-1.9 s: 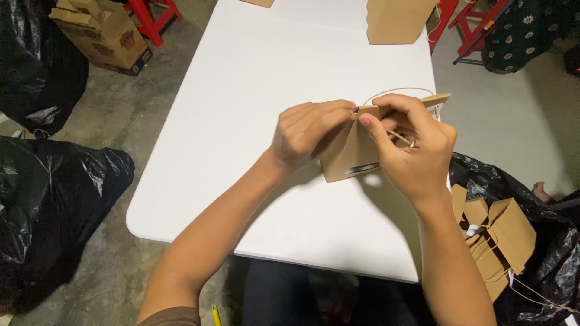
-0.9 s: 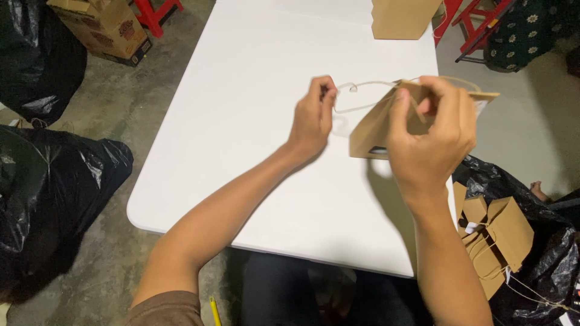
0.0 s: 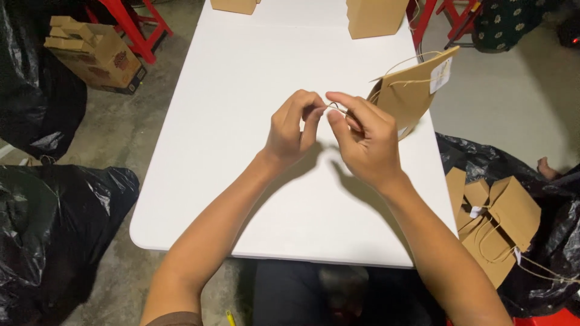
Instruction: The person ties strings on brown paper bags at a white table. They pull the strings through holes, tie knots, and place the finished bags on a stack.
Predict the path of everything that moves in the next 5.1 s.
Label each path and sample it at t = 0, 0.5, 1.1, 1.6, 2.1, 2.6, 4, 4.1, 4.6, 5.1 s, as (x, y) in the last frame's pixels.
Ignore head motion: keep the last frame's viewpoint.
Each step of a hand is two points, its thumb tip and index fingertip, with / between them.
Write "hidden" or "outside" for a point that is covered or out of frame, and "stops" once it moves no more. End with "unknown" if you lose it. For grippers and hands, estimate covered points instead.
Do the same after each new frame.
brown paper bag with string and tag: (408, 98) (421, 87) (424, 86) (422, 88) (428, 86) (426, 94) (431, 85) (430, 84) (426, 84) (422, 88)
left hand: (322, 107)/(323, 108) (329, 100)/(332, 100) (335, 111)/(330, 110) (336, 108)/(340, 100) (332, 105)/(337, 106) (331, 103)/(332, 104) (333, 113)/(336, 94) (330, 100)/(335, 94) (338, 113)/(339, 86) (330, 103)/(340, 91)
right hand: (331, 114)/(327, 96) (346, 104)/(347, 111) (346, 101)/(343, 103) (346, 104)/(340, 106) (348, 99)/(341, 103) (336, 114)/(334, 119) (345, 107)/(346, 115) (351, 103)/(347, 113) (345, 106)/(339, 111) (353, 112)/(343, 111)

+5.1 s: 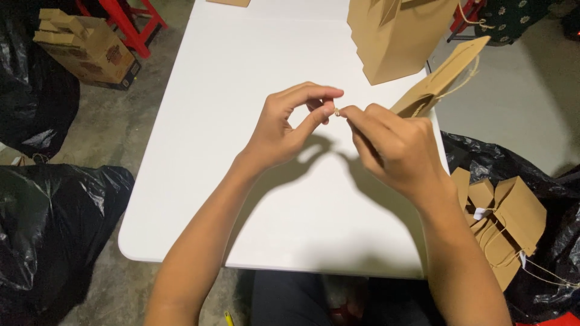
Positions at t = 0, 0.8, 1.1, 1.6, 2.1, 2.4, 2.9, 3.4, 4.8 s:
brown paper bag with string and tag: (433, 92) (421, 70) (420, 64) (417, 67) (424, 66) (430, 61) (412, 91) (367, 108) (307, 111)
left hand: (331, 107)/(342, 94) (348, 120)/(356, 120) (343, 117)/(351, 111) (344, 120)/(353, 127) (347, 129)/(361, 114) (349, 134)/(358, 131) (352, 145)/(361, 151) (325, 137)/(302, 62) (307, 113)/(293, 65)
right hand: (356, 117)/(344, 116) (349, 111)/(347, 110) (349, 109)/(349, 111) (359, 106)/(358, 112) (364, 104)/(364, 106) (368, 100)/(369, 107) (440, 66)/(460, 49) (396, 84)/(395, 84) (391, 107)/(405, 74)

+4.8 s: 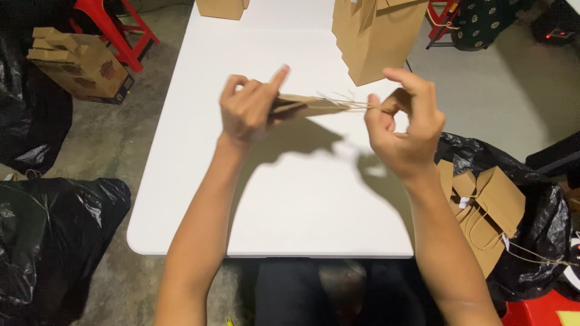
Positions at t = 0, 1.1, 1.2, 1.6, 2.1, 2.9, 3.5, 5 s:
brown paper bag with string and tag: (388, 38) (388, 38) (388, 38) (388, 38) (388, 38) (388, 38) (388, 38) (323, 62)
left hand: (304, 109)/(290, 68) (302, 135)/(311, 96) (296, 124)/(302, 92) (287, 99)/(291, 92) (291, 102)/(294, 94) (298, 110)/(302, 107) (303, 111)/(297, 122) (324, 113)/(293, 67)

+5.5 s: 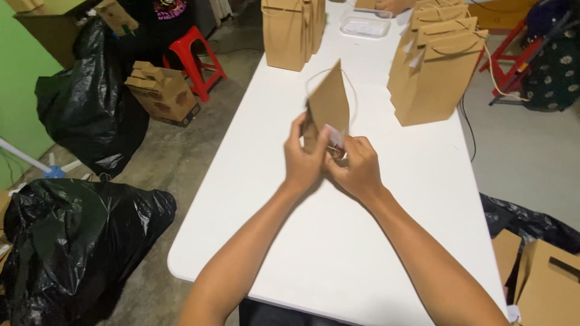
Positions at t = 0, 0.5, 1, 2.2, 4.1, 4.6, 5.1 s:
brown paper bag with string and tag: (328, 109) (326, 109) (336, 114) (327, 112) (329, 147) (327, 141) (333, 143)
left hand: (328, 132)/(312, 111) (315, 128)/(307, 112) (315, 130)/(317, 114) (304, 121)/(296, 99) (309, 125)/(303, 109) (303, 120)/(296, 108) (309, 122)/(300, 110)
right hand: (328, 153)/(337, 148) (316, 163)/(329, 154) (318, 156)/(327, 150) (326, 153)/(329, 156) (328, 119)/(325, 128) unknown

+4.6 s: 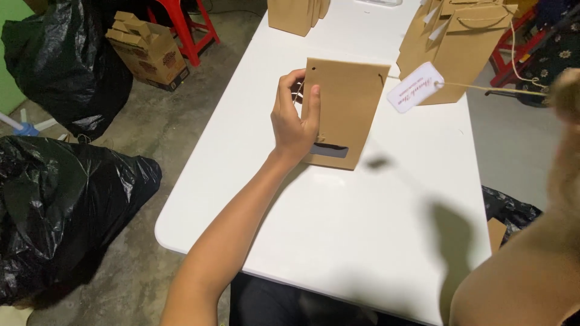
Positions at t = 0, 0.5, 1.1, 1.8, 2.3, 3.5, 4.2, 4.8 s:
brown paper bag with string and tag: (343, 113) (350, 115) (346, 124) (341, 124) (343, 128) (359, 121) (398, 126) (428, 130)
left hand: (314, 88)/(307, 74) (321, 92)/(312, 77) (331, 100)/(323, 87) (330, 104)/(323, 86) (331, 109)/(322, 84) (307, 90)/(313, 92) (298, 85)/(304, 89) (314, 98)/(318, 94)

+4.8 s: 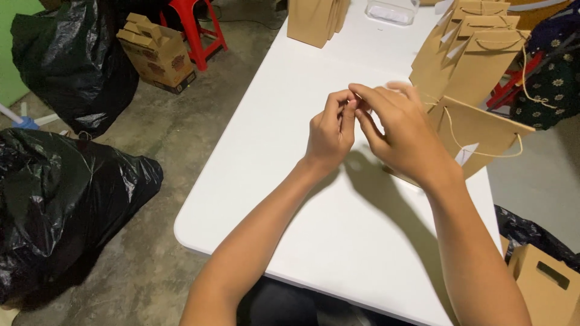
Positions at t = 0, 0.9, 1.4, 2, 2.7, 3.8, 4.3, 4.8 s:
brown paper bag with string and tag: (467, 140) (479, 132) (484, 129) (483, 130) (487, 129) (475, 131) (472, 119) (432, 159)
left hand: (350, 105)/(353, 101) (363, 101)/(368, 103) (370, 106)/(373, 106) (371, 111)/(380, 103) (372, 107)/(381, 107) (361, 89)/(369, 91) (372, 106)/(370, 116) (371, 102)/(366, 113)
right hand: (362, 112)/(349, 91) (379, 115)/(371, 105) (387, 107)/(379, 103) (384, 106)/(378, 103) (386, 105)/(379, 102) (386, 106)/(388, 128) (384, 119)/(385, 123) (386, 114)/(380, 117)

